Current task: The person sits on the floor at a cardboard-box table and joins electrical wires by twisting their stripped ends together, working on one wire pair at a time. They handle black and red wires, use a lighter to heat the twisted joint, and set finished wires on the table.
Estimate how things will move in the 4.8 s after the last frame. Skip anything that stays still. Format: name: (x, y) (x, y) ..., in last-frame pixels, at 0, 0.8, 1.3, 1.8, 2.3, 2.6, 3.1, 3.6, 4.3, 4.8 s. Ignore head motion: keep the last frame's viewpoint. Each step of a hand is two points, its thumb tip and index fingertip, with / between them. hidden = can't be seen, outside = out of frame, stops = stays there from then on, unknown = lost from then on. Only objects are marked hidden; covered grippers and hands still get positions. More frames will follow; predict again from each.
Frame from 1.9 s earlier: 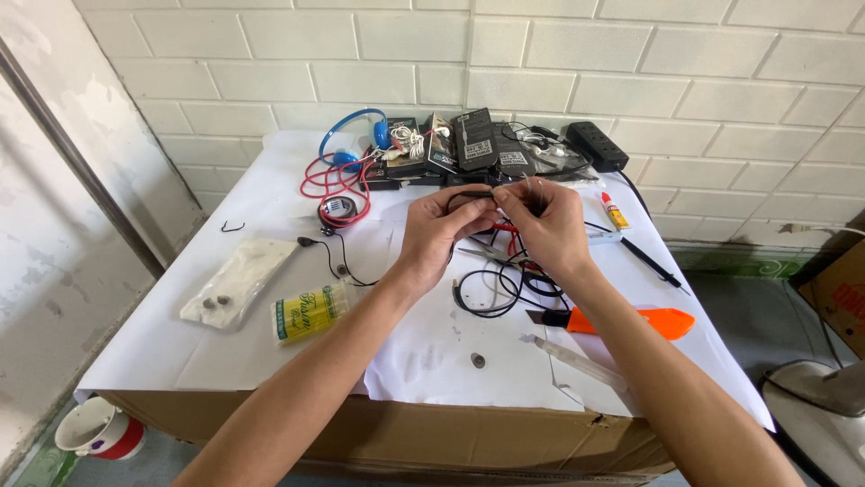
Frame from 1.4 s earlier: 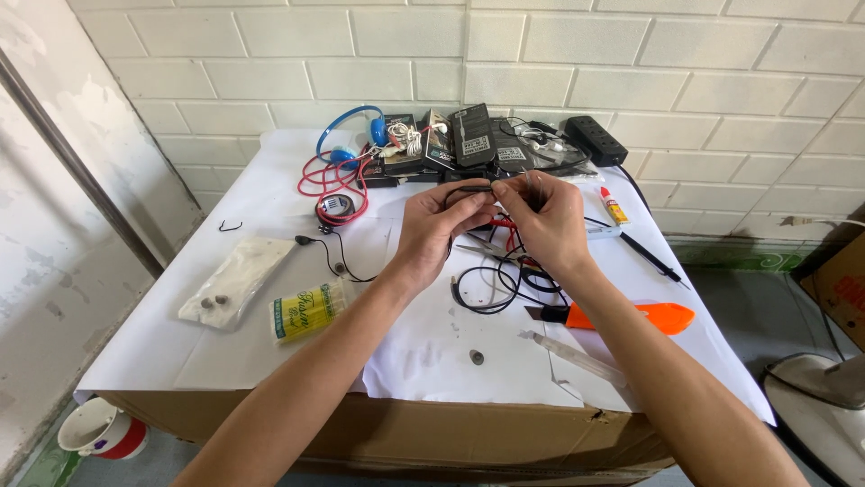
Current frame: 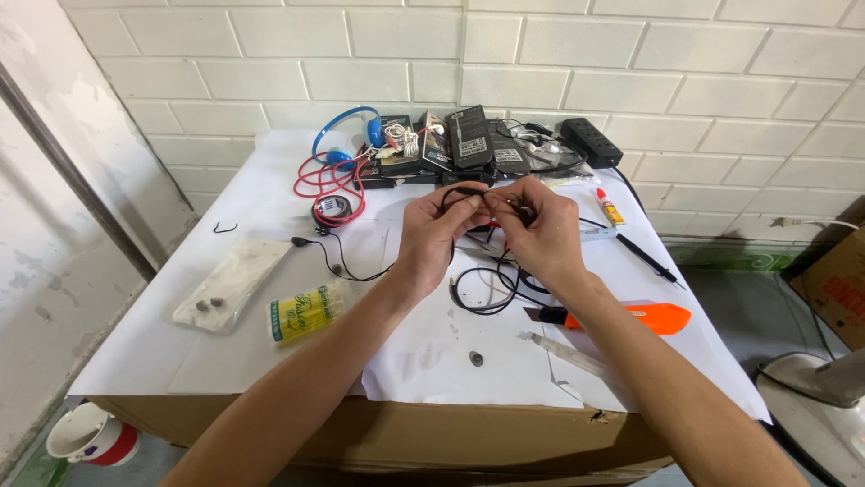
black earphone cable: (453, 192) (453, 189) (450, 188) (450, 187) (451, 185) (453, 187) (452, 190) (456, 198) (464, 208) (462, 208)
small metal nail clipper: (519, 206) (525, 199) (524, 196) (526, 200) (524, 201) (526, 200) (519, 207) (519, 217) (517, 224) (511, 229)
black plastic remote shell: (477, 192) (477, 188) (474, 189) (473, 189) (472, 186) (472, 185) (471, 191) (476, 202) (483, 215) (482, 214)
left hand: (475, 200)/(485, 188) (473, 198)/(478, 177) (476, 196)/(477, 169) (473, 200)/(474, 170) (473, 196)/(470, 162) (474, 195)/(471, 162) (470, 200)/(470, 173) (483, 213)/(479, 184) (487, 231)/(488, 204) (481, 230)/(488, 205)
right hand: (493, 203)/(493, 199) (490, 196)/(489, 196) (490, 194)/(488, 204) (487, 201)/(486, 205) (489, 198)/(488, 211) (488, 199)/(489, 213) (492, 214)/(490, 211) (502, 226)/(493, 220) (503, 244)/(500, 229) (496, 241)/(501, 233)

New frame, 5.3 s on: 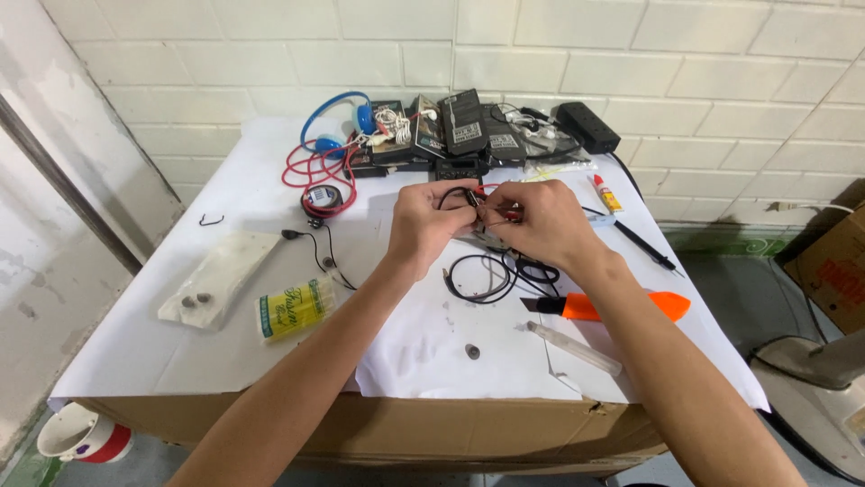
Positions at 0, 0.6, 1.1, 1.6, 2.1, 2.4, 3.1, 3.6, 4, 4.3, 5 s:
black earphone cable: (450, 191) (456, 188) (442, 217) (434, 225) (438, 238) (435, 236) (434, 245) stops
small metal nail clipper: (506, 211) (506, 203) (508, 197) (500, 204) (486, 219) (487, 220) (523, 175) (512, 177) (503, 179) (495, 181) (514, 172)
left hand: (476, 214)/(479, 188) (472, 201)/(472, 177) (457, 227)/(454, 207) (452, 219)/(448, 211) (444, 232)/(445, 226) (439, 216)/(443, 211) (465, 183)/(465, 184) (476, 203)/(478, 193) (475, 204)/(476, 188) (469, 195)/(470, 193) (468, 189)/(474, 197)
right hand: (490, 218)/(491, 212) (495, 218)/(493, 200) (496, 212)/(496, 196) (492, 221)/(489, 206) (490, 233)/(484, 219) (495, 231)/(489, 219) (505, 187)/(506, 171) (488, 203)/(489, 191) (505, 184)/(505, 183) (500, 198)/(498, 194) (496, 187)/(499, 193)

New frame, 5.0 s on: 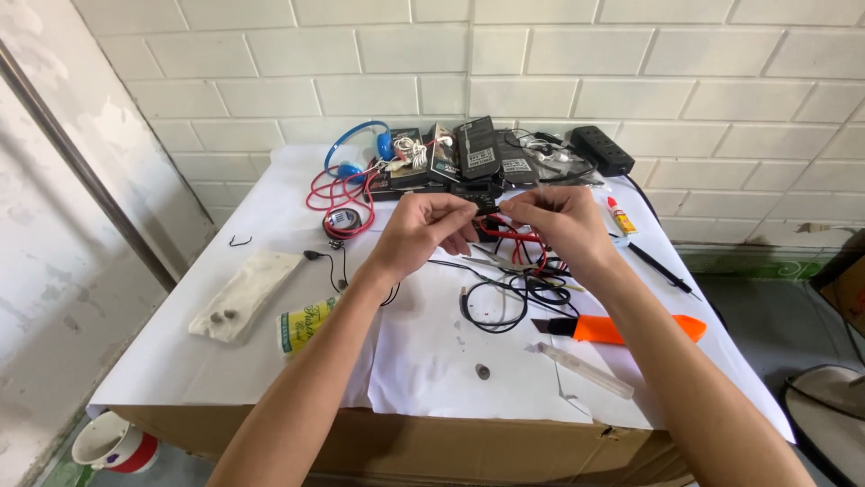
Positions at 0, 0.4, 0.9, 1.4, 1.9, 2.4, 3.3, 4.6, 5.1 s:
black plastic remote cover: (488, 210) (476, 236) (461, 269) (446, 302) stops
black plastic remote shell: (482, 211) (485, 214) (430, 153) (385, 151) (488, 223) (498, 226) (500, 184) hidden hidden
translucent spray tube: (587, 369) (587, 369) (587, 369) (587, 369) (587, 369) (587, 369) (587, 369) (562, 363) outside
left hand: (474, 212)/(481, 219) (478, 217)/(486, 215) (439, 163)/(458, 176) (387, 156)/(403, 164) (487, 241)/(491, 224) (495, 239)/(495, 239) (500, 187)/(497, 181) outside outside
right hand: (501, 209)/(504, 215) (508, 206)/(506, 215) (491, 221)/(484, 238) (476, 243)/(461, 234) (495, 221)/(500, 208) (499, 225)/(500, 225) (510, 182)/(500, 204) (571, 392)/(581, 379) outside

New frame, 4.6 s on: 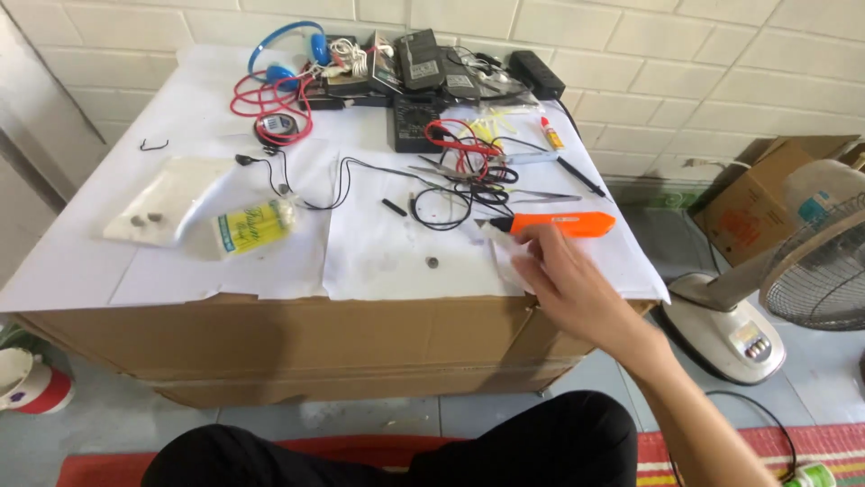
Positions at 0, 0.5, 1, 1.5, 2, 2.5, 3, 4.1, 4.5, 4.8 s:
black plastic remote shell: hidden hidden (413, 439) (450, 455) (428, 447) (440, 465) (457, 484) (469, 445) (470, 388) (471, 342)
translucent spray tube: (511, 243) (514, 400) (475, 460) (498, 476) (478, 462) (510, 474) (489, 477) (511, 426) (509, 398) (521, 349)
left hand: (467, 458)/(468, 455) (393, 391)/(391, 388) (400, 438)/(416, 433) (446, 462)/(457, 443) (427, 450)/(435, 437) (431, 466)/(448, 450) (445, 476)/(468, 479) (455, 469)/(457, 461) (456, 407)/(458, 408) (459, 365)/(458, 359)
right hand: (517, 269)/(525, 260) (538, 408)/(480, 356) (455, 481)/(450, 454) (468, 478)/(469, 465) (486, 464)/(466, 431) (523, 461)/(494, 429) (499, 486)/(482, 456) (517, 423)/(499, 394) (507, 403)/(495, 379) (532, 364)/(519, 335)

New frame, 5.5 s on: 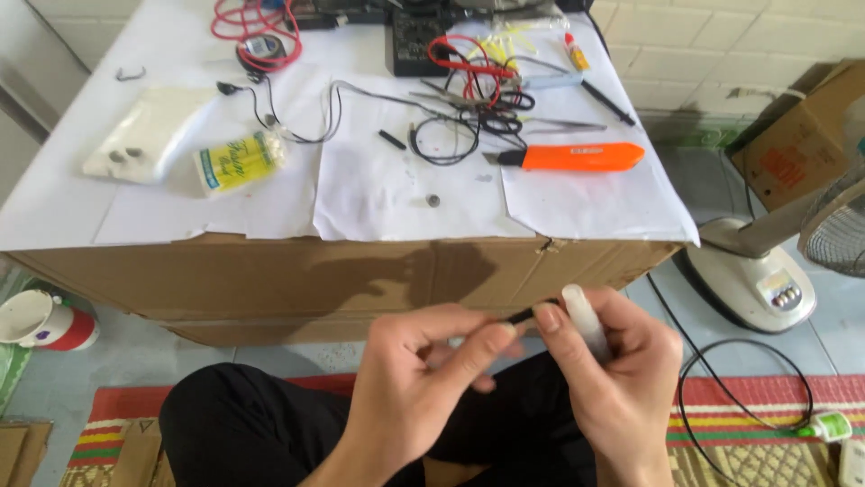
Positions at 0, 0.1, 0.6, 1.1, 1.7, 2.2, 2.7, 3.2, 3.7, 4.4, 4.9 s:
black plastic remote shell: (524, 315) (521, 320) (496, 315) (504, 320) (503, 323) (508, 318) (509, 318) (507, 308) (475, 304) (487, 199) (507, 187)
translucent spray tube: (585, 323) (588, 330) (545, 308) (554, 328) (557, 337) (552, 332) (547, 332) (563, 309) (537, 318) (526, 180) (580, 137)
left hand: (508, 339)/(514, 324) (506, 342)/(515, 332) (469, 324)/(474, 318) (475, 331)/(480, 340) (482, 327)/(484, 342) (489, 325)/(492, 335) (491, 324)/(493, 335) (482, 318)/(486, 325) (448, 307)/(459, 311) (475, 208)/(497, 215) (490, 226)/(504, 217)
right hand: (545, 319)/(543, 311) (546, 327)/(546, 315) (541, 329)/(538, 286) (563, 345)/(548, 305) (541, 333)/(532, 314) (543, 332)/(533, 307) (538, 332)/(525, 306) (555, 319)/(578, 272) (497, 320)/(500, 291) (520, 196)/(502, 166) (540, 178)/(519, 152)

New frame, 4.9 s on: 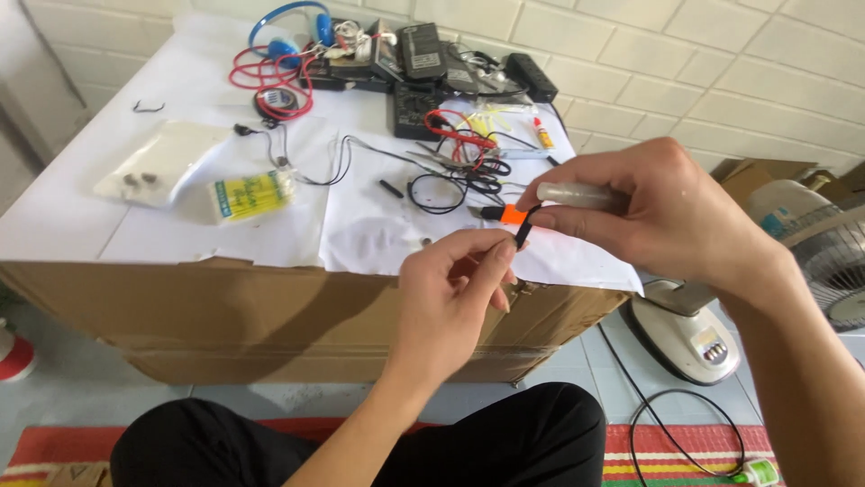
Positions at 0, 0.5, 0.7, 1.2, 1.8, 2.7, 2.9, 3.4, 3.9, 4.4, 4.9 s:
black plastic remote shell: (524, 229) (528, 225) (510, 217) (503, 240) (516, 257) (501, 263) (470, 281) (502, 308) (498, 351) (493, 327) (506, 327)
translucent spray tube: (581, 196) (613, 193) (586, 191) (558, 227) (565, 252) (550, 281) (530, 311) (548, 317) (549, 352) (560, 331) (567, 341)
left hand: (511, 257)/(520, 252) (506, 250)/(509, 241) (498, 242)/(497, 229) (489, 249)/(483, 250) (515, 250)/(506, 262) (497, 294)/(480, 258) (489, 291)/(487, 281) (502, 320)/(496, 334) (499, 366)/(501, 352) (506, 336)/(497, 320) (517, 330)/(519, 332)
right hand: (551, 223)/(534, 203) (556, 226)/(542, 201) (540, 209)/(528, 193) (518, 240)/(523, 240) (526, 263)/(524, 267) (526, 272)/(535, 297) (500, 306)/(488, 312) (513, 326)/(502, 321) (510, 362)/(522, 359) (518, 339)/(524, 348) (520, 348)/(517, 355)

